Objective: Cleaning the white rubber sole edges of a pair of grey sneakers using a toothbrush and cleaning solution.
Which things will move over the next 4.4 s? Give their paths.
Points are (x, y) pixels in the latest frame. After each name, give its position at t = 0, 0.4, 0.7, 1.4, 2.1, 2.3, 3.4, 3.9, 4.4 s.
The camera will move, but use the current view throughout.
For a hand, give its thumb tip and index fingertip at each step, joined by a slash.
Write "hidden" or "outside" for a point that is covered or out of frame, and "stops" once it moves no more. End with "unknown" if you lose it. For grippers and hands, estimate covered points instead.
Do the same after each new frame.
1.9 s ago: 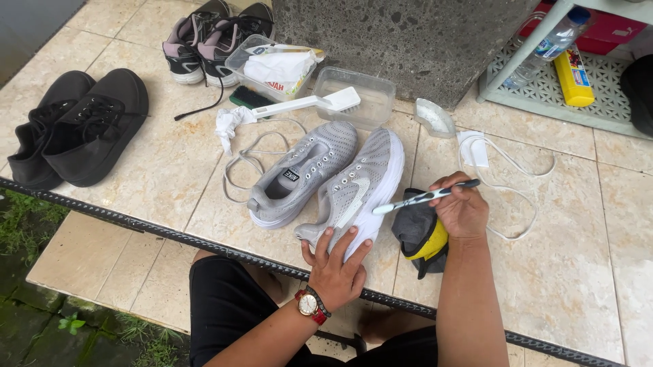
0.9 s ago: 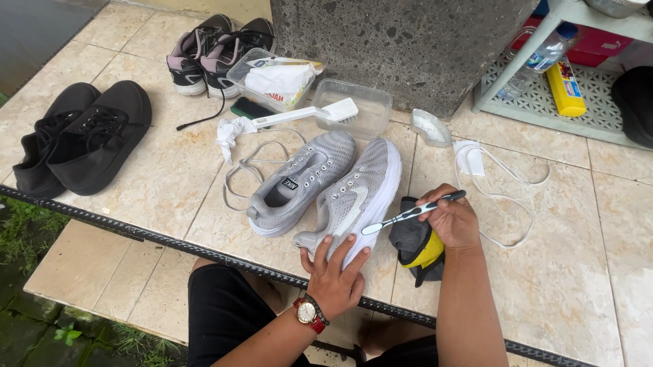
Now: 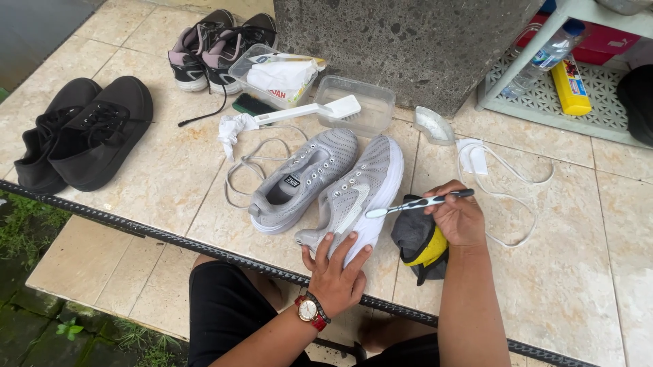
right hand: (447, 197)/(440, 197) (444, 196)/(437, 196) (445, 196)/(438, 195) (447, 195)/(440, 193) (453, 191)/(447, 192) (443, 199)/(437, 196) (457, 188)/(453, 188) (444, 197)/(438, 195) (441, 203)/(437, 202)

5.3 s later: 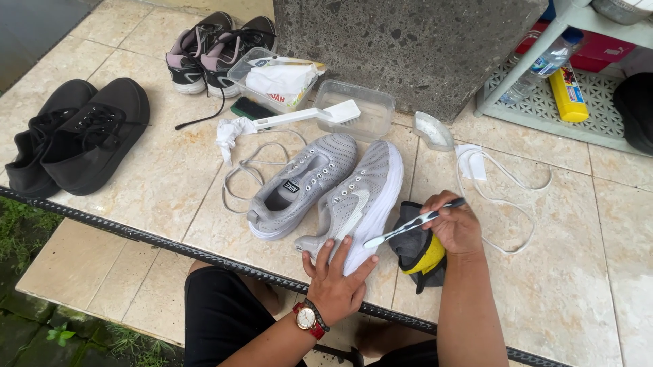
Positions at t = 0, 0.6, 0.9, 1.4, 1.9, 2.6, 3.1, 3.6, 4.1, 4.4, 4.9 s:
black and white toothbrush: (414, 223) (415, 225) (416, 226) (428, 216) (414, 227) (425, 214) (412, 222) (427, 209) (415, 214) (415, 217) (423, 208)
right hand: (438, 212)/(434, 209) (438, 213)/(434, 211) (441, 214)/(435, 211) (454, 206)/(447, 205) (436, 214)/(432, 213) (450, 205)/(446, 203) (438, 212)/(432, 209) (452, 201)/(450, 201) (441, 206)/(437, 204) (442, 209)/(438, 206) (451, 203)/(446, 202)

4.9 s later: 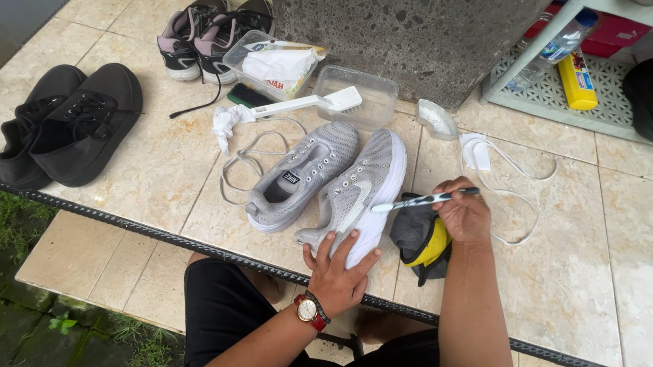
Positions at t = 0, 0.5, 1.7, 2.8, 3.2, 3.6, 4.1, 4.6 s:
black and white toothbrush: (425, 200) (427, 198) (430, 199) (444, 184) (436, 197) (444, 185) (446, 173) (452, 181)
right hand: (454, 194)/(449, 194) (455, 191)/(449, 192) (460, 193)/(453, 192) (474, 186)/(476, 185) (467, 193)/(462, 192) (475, 188)/(476, 188) (474, 180)/(474, 179) (480, 182)/(483, 184)

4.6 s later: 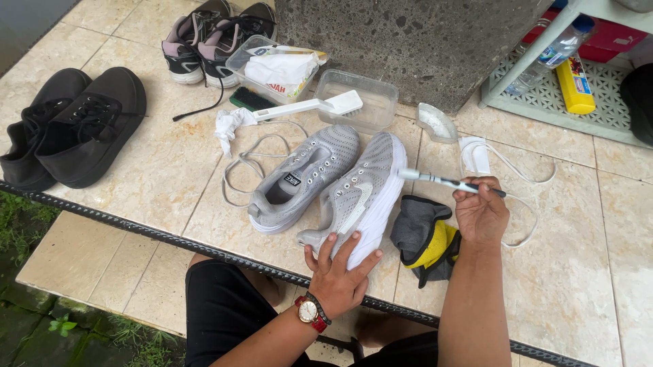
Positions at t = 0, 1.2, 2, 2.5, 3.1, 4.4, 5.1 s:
black and white toothbrush: (452, 183) (446, 184) (446, 184) (442, 187) (446, 180) (435, 195) (457, 171)
grey sneaker with white sole: (361, 199) (361, 199) (362, 200) (362, 199) (362, 200) (361, 200) (374, 204)
right hand: (480, 185)/(482, 187) (479, 181)/(474, 184) (475, 181)/(474, 183) (471, 183)/(471, 186) (474, 180)/(473, 182) (462, 188)/(460, 190) (485, 180)/(480, 178)

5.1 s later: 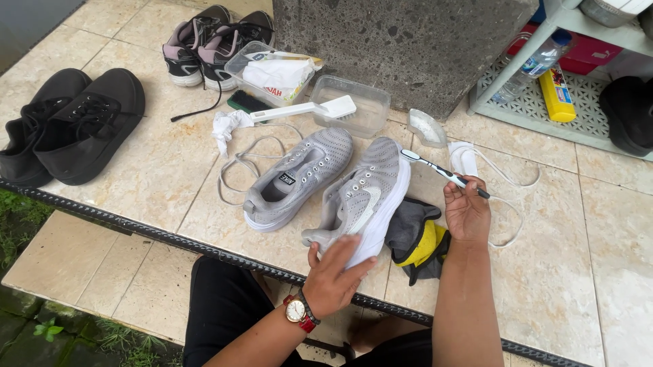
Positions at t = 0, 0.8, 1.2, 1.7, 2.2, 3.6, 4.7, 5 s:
black and white toothbrush: (445, 173) (454, 170) (446, 174) (443, 180) (441, 182) (460, 175) (453, 185) (426, 198)
grey sneaker with white sole: (365, 203) (359, 191) (370, 196) (390, 205) stops
left hand: (362, 270)/(374, 259) (355, 242)/(323, 225) (369, 249)/(382, 235) (385, 254)/(402, 260) (368, 259)/(387, 232) (372, 268)/(370, 238) stops
right hand: (471, 182)/(467, 180) (485, 181)/(477, 179) (479, 183)/(469, 178) (470, 187)/(466, 184) (468, 188)/(463, 186) (484, 181)/(479, 183) (472, 187)/(471, 188) (453, 193)/(450, 195)

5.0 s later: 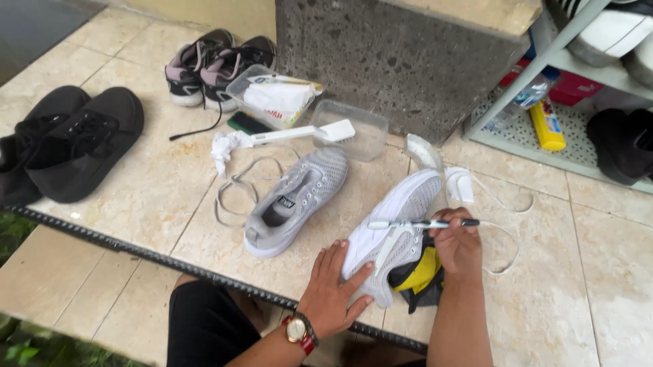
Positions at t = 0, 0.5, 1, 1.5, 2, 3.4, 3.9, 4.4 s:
black and white toothbrush: (424, 224) (425, 228) (436, 215) (425, 224) (433, 225) (442, 215) (450, 209) (458, 215)
right hand: (451, 220)/(448, 222) (452, 221)/(448, 225) (466, 214)/(465, 217) (450, 219)/(448, 221) (461, 218)/(457, 222) (470, 215)/(469, 218) (480, 211)/(478, 214) (489, 213)/(488, 218)

